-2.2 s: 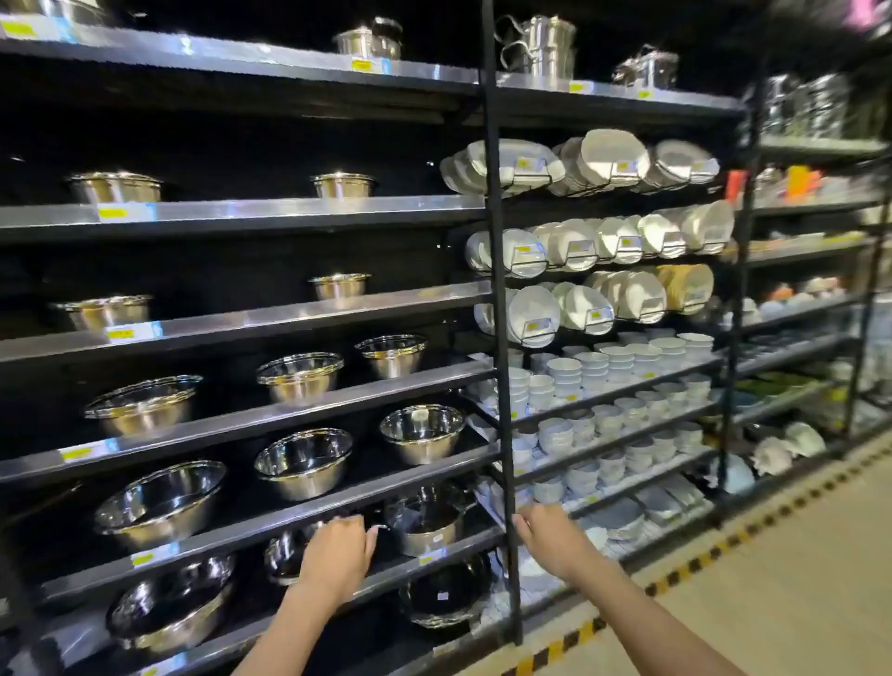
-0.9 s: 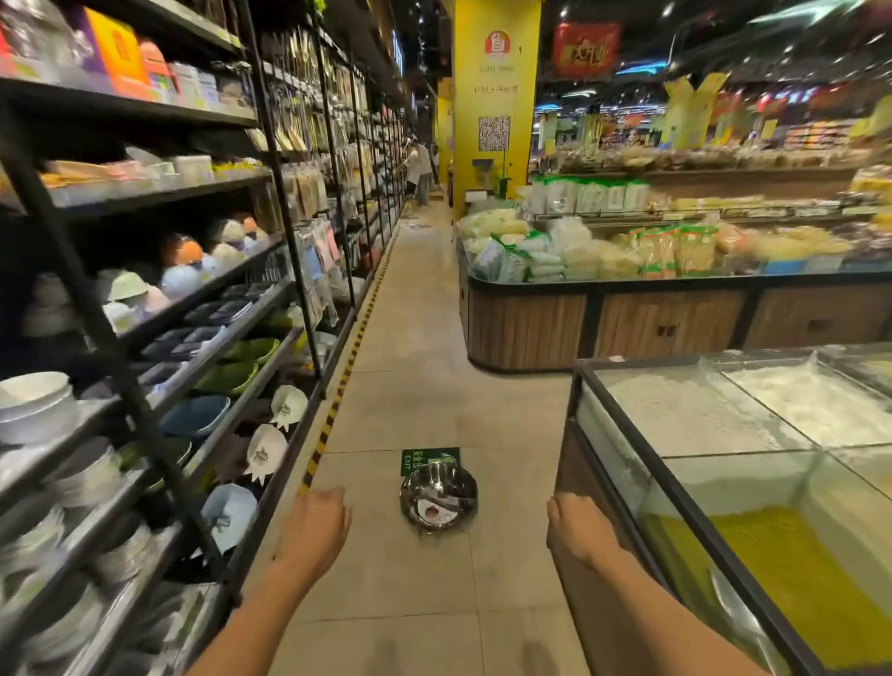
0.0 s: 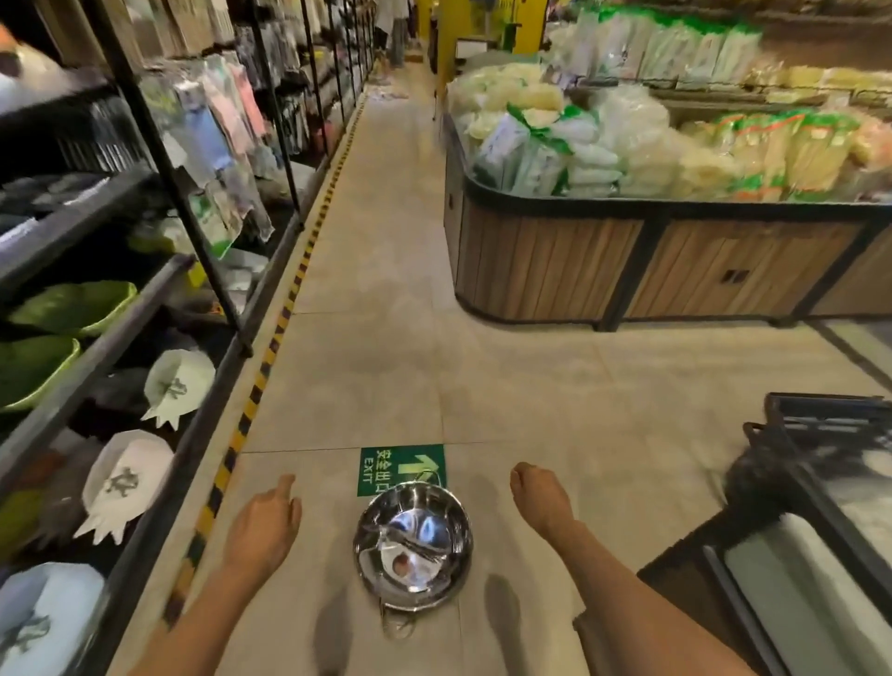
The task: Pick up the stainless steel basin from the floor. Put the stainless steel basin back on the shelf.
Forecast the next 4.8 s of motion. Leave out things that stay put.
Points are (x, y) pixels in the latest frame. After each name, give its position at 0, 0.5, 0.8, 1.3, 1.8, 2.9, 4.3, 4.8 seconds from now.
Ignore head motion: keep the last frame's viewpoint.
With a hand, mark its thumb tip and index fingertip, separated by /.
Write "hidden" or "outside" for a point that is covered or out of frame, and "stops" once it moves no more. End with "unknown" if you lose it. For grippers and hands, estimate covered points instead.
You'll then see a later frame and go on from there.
divided stainless steel basin with handles: (413, 546) (413, 546) (412, 550) (406, 499) (372, 381) hidden hidden hidden
left hand: (298, 495)/(292, 469) (360, 547)/(346, 534) (363, 553)/(357, 538) (355, 505)/(353, 486) (261, 409)/(258, 381) unknown
right hand: (522, 477)/(522, 494) (461, 513)/(466, 511) (464, 537)/(465, 534) (469, 490)/(471, 488) (477, 356)/(483, 356) unknown

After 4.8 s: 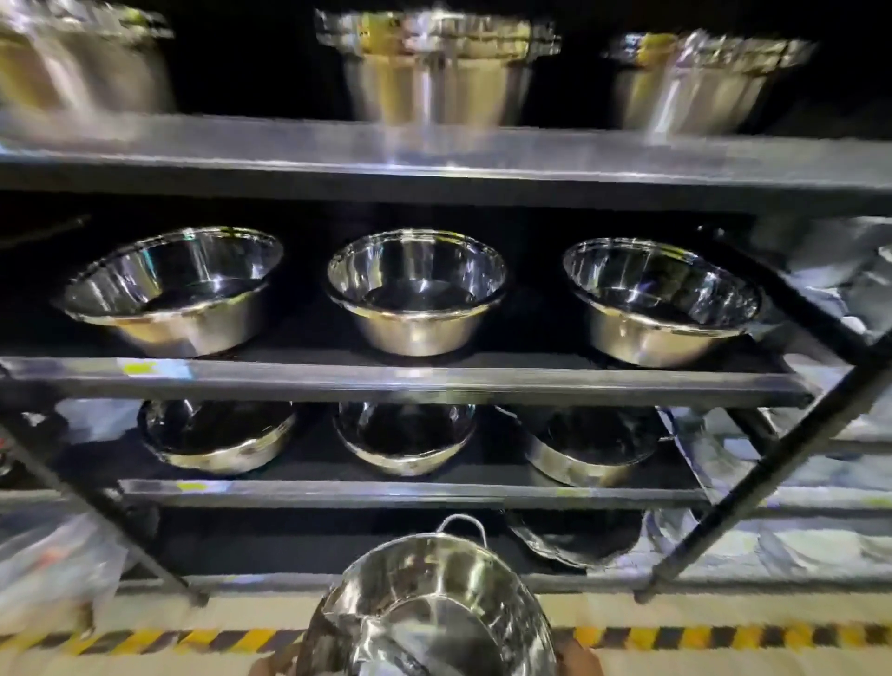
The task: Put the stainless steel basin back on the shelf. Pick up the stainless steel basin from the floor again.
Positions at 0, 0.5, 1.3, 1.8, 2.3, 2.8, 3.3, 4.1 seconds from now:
divided stainless steel basin with handles: hidden hidden (426, 514) (404, 527) stops

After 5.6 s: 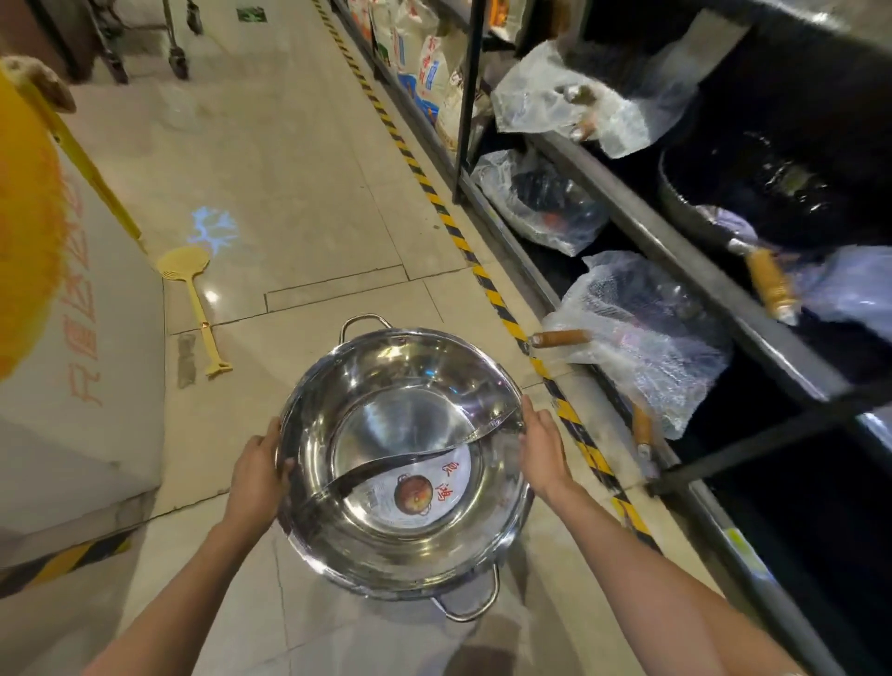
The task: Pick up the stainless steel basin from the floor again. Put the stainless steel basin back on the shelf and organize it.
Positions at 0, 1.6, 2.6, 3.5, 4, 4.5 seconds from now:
divided stainless steel basin with handles: (404, 461) outside (856, 566) (867, 573) (856, 567) (855, 562)
left hand: (287, 457)/(282, 417) (859, 540)/(849, 529) (779, 489)/(773, 478) (788, 512)/(796, 475) (788, 494)/(788, 459) (772, 479)/(776, 454)
right hand: (530, 435)/(530, 394) outside outside outside outside outside

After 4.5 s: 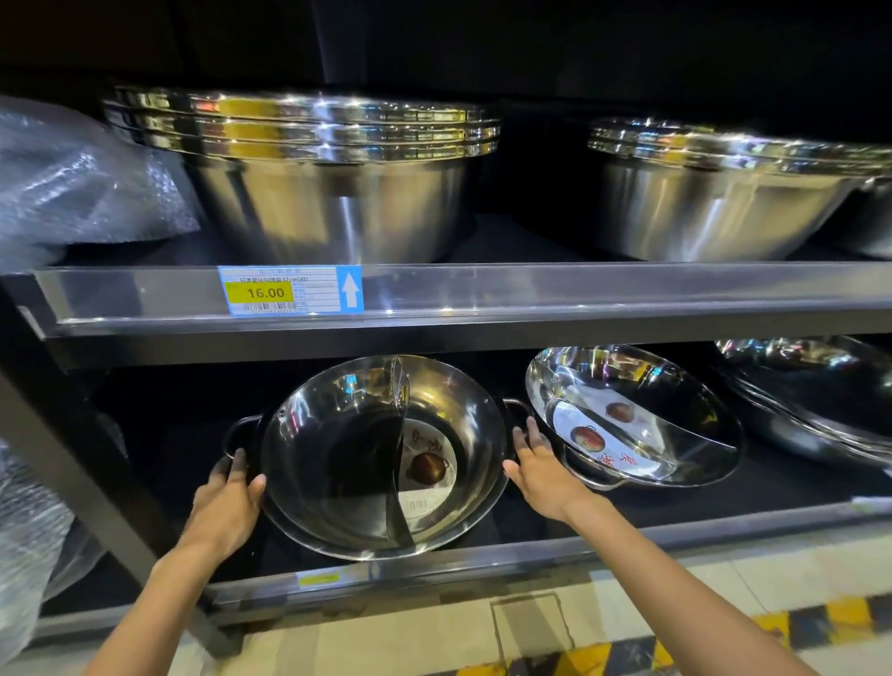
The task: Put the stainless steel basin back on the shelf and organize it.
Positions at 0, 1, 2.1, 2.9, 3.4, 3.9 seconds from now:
divided stainless steel basin with handles: (633, 415) (639, 412) (659, 437) (652, 435) (649, 432) (639, 417)
left hand: (259, 478)/(239, 448) (507, 438)/(496, 427) (539, 457)/(552, 409) (577, 461)/(552, 429) (568, 452)/(535, 423) (561, 438)/(533, 410)
right hand: (511, 462)/(520, 426) (736, 428)/(736, 418) (684, 527)/(686, 543) (753, 445)/(749, 415) (751, 449)/(743, 417) (738, 426)/(732, 401)

